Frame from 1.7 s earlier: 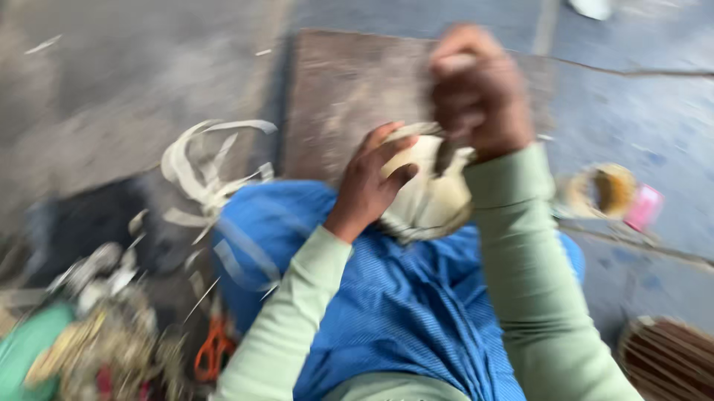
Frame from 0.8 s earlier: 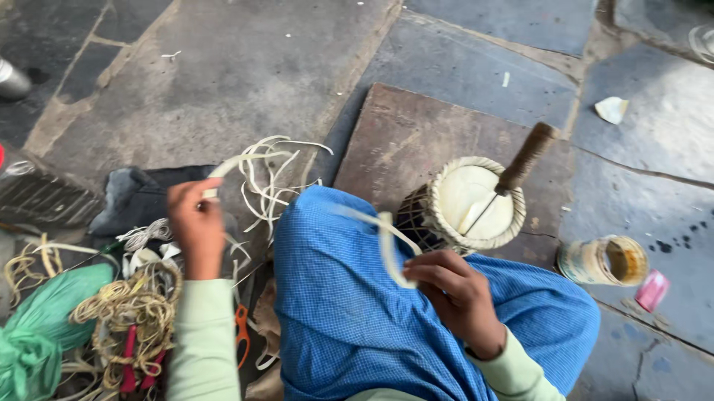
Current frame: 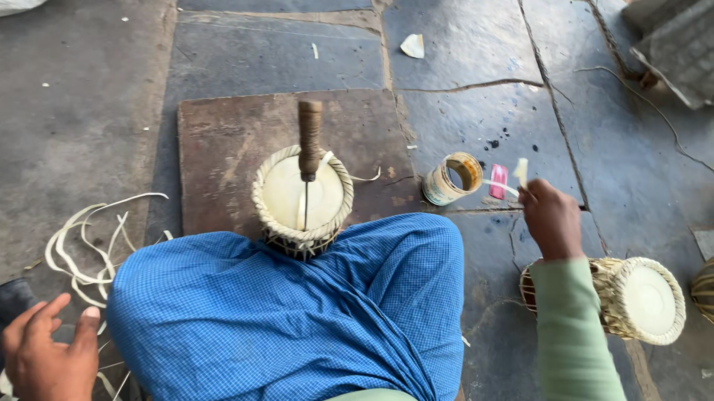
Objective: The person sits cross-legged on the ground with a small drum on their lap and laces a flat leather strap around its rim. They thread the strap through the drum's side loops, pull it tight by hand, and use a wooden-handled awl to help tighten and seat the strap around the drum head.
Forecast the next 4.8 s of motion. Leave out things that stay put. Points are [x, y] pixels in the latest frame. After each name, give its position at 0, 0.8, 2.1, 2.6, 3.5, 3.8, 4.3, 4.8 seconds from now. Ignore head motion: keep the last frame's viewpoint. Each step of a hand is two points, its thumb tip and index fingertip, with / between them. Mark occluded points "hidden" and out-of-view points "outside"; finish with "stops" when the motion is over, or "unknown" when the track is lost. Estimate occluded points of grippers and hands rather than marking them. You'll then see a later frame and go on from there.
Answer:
flat cream leather strap: [511, 187] [496, 143] [343, 254] [319, 271] [316, 295] [314, 292] stops
left hand: [95, 312]/[65, 302] [227, 284]/[223, 260] [337, 263]/[338, 266] [254, 311]/[244, 311] [290, 232]/[291, 232] [288, 226]/[287, 226] [297, 219]/[295, 217] [303, 215]/[306, 211]
right hand: [519, 186]/[522, 185] [489, 175]/[489, 174] [357, 237]/[356, 238] [375, 203]/[375, 209] [363, 200]/[370, 204] [350, 209]/[357, 212] [354, 208]/[361, 210] [323, 105]/[334, 80]

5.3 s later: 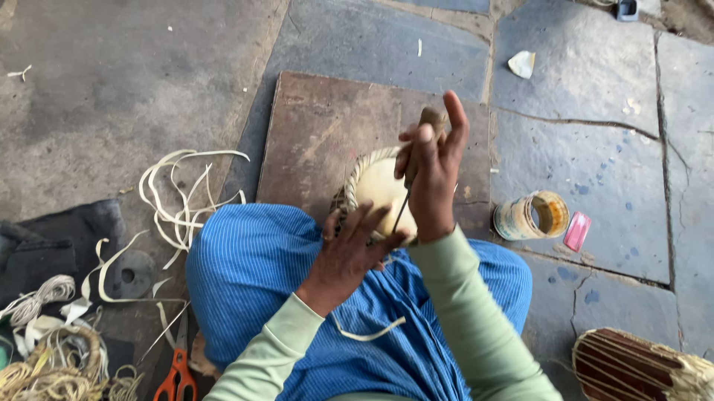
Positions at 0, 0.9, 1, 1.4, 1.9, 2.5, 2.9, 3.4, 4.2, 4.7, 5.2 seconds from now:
small drum with braided rim: [379, 195] [389, 198] [392, 203] [392, 203] [392, 203] [392, 203] [391, 199] [392, 199] [391, 196] [411, 183] [394, 195]
wooden-handled awl: [415, 167] [385, 361] [402, 341] [402, 341] [402, 341] [402, 341] [402, 341] [402, 341] [402, 341] [402, 341] [401, 330]
flat cream leather strap: [363, 336] [384, 291] [384, 291] [406, 320] [419, 271] [391, 262] [464, 207] [450, 179] [458, 169] [434, 166] [434, 166]
left hand: [378, 257]/[405, 233] [370, 256]/[384, 237] [368, 264]/[359, 244] [394, 284]/[400, 289] [403, 273]/[403, 276] [386, 295]/[390, 295] [396, 251]/[397, 254] [392, 258]/[392, 265] [394, 248]/[394, 256] [404, 275]/[403, 244] [374, 159]/[372, 134]
right hand: [428, 133]/[448, 100] [387, 351]/[367, 330] [404, 296]/[395, 278] [414, 237]/[420, 234] [405, 240]/[403, 230] [403, 236]/[401, 231] [454, 210]/[437, 215] [410, 224]/[409, 228] [428, 188]/[427, 188] [454, 197]/[451, 210] [357, 325]/[354, 317]

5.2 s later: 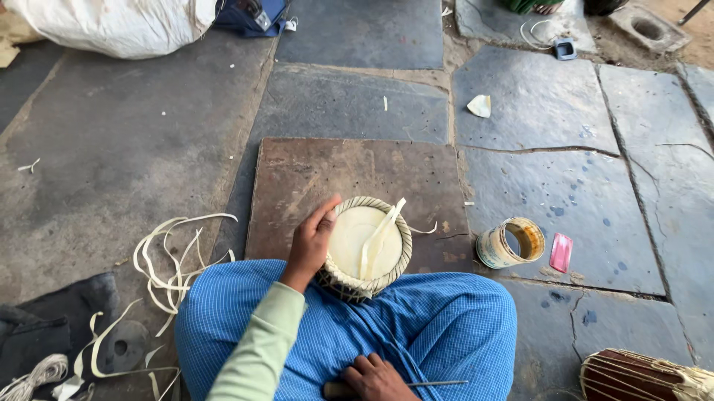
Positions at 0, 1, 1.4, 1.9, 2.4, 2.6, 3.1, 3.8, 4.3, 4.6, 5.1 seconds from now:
small drum with braided rim: [364, 245] [358, 236] [355, 236] [354, 231] [351, 228] [349, 229] [346, 230] [350, 226] [349, 223] [352, 223] [361, 230]
wooden-handled awl: [393, 387] [402, 280] [430, 256] [459, 236] [415, 230] [433, 268] [469, 328] [483, 353] [467, 350] [440, 371] [412, 362]
left hand: [340, 213]/[336, 190] [377, 265]/[361, 254] [382, 261]/[363, 225] [379, 251]/[361, 237] [377, 246]/[360, 239] [370, 246]/[357, 229] [367, 239]/[348, 225] [368, 237]/[351, 225] [366, 233]/[350, 220] [369, 233]/[352, 223] [375, 229]/[363, 226]
right hand: [352, 386]/[348, 377] [391, 300]/[387, 259] [420, 269]/[429, 220] [477, 209]/[513, 187] [398, 238]/[418, 203] [449, 275]/[457, 260] [515, 357]/[491, 330] [508, 389]/[481, 341] [487, 366]/[473, 333] [453, 384]/[446, 351] [427, 379]/[415, 357]

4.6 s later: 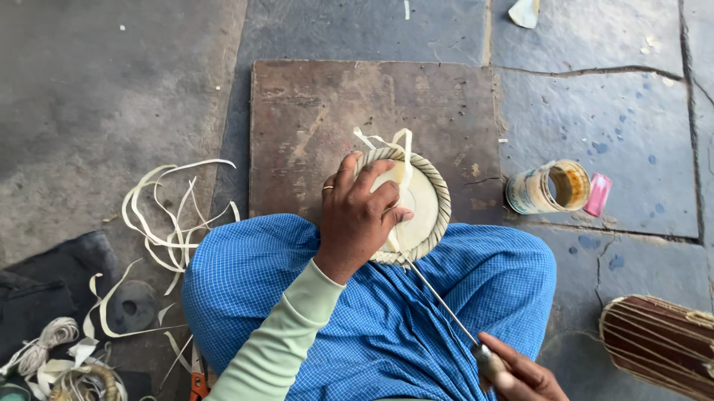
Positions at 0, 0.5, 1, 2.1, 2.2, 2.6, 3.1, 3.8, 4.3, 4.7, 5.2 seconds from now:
small drum with braided rim: [394, 206] [409, 220] [413, 231] [413, 231] [413, 231] [413, 231] [413, 231] [413, 231] [412, 225] [411, 219] [412, 219]
wooden-handled awl: [477, 348] [445, 334] [459, 350] [465, 360] [466, 361] [472, 376] [461, 355] [461, 355] [461, 355] [450, 345] [459, 348]
flat cream leather strap: [404, 134] [404, 134] [446, 226] [449, 258] [458, 262] [408, 267] [439, 177] [374, 124] [378, 87] [325, 124] [329, 152]
left hand: [412, 214]/[391, 202] [423, 213]/[407, 208] [472, 315]/[478, 308] [393, 218]/[366, 205] [395, 231]/[366, 225] [440, 303]/[430, 309] [480, 345]/[476, 325] [474, 334]/[470, 320] [402, 251]/[387, 252] [392, 245]/[381, 248] [419, 256]/[406, 250]
right hand: [497, 368]/[488, 331] [464, 357]/[448, 329] [470, 299]/[451, 297] [501, 388]/[472, 360] [488, 385]/[466, 352] [490, 393]/[451, 373] [463, 333]/[448, 326] [472, 335]/[450, 331] [453, 361]/[446, 299] [439, 361]/[428, 316] [451, 362]/[427, 325]

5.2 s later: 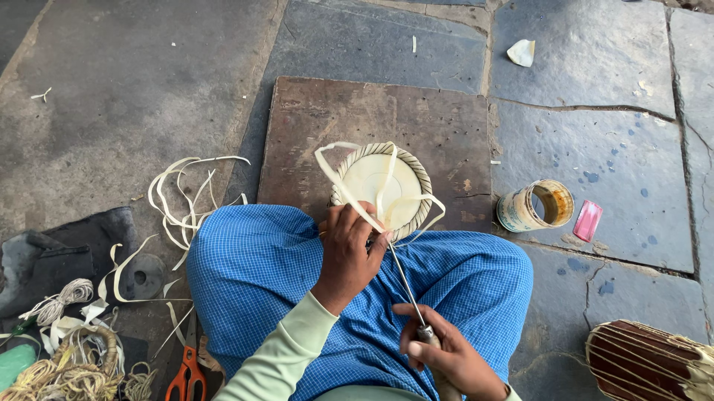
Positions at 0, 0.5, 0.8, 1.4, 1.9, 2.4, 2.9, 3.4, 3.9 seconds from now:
wooden-handled awl: [424, 330] [391, 353] [433, 379] stops
flat cream leather strap: [326, 149] [389, 112] [406, 115] [417, 123] [409, 118] [408, 119] [403, 119] [404, 119] [389, 111]
right hand: [411, 335]/[395, 306] [443, 359]/[432, 329] outside/[587, 388] [389, 249]/[391, 253] [394, 249]/[403, 243] [395, 248]/[402, 246] [394, 244]/[398, 242] [401, 246]/[399, 243] [410, 251]/[409, 247]

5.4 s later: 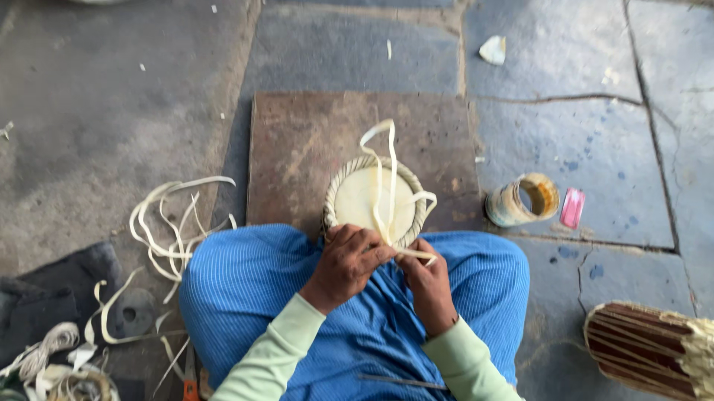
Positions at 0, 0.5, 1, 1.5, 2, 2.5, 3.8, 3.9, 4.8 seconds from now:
wooden-handled awl: [440, 387] [440, 387] [440, 387] [440, 387] [440, 387] [440, 387] [440, 387] [440, 387] [460, 372]
flat cream leather strap: [388, 124] [404, 137] [494, 313] [406, 268] [431, 297] [401, 272] [462, 255] [461, 252] [475, 266]
left hand: [381, 258]/[392, 251] [374, 255]/[371, 237] [378, 231]/[371, 205] [380, 232]/[377, 203] [387, 225]/[379, 213] [398, 217]/[378, 216] [383, 265]/[378, 249] [383, 266]/[377, 249] [388, 234]/[377, 228]
right hand: [399, 254]/[398, 252] [393, 269]/[400, 272] [581, 361]/[559, 340] [409, 261]/[413, 266] [464, 324]/[472, 328] [399, 272]/[420, 289] [386, 261]/[393, 278] [387, 262]/[396, 279] [486, 387]/[473, 363]

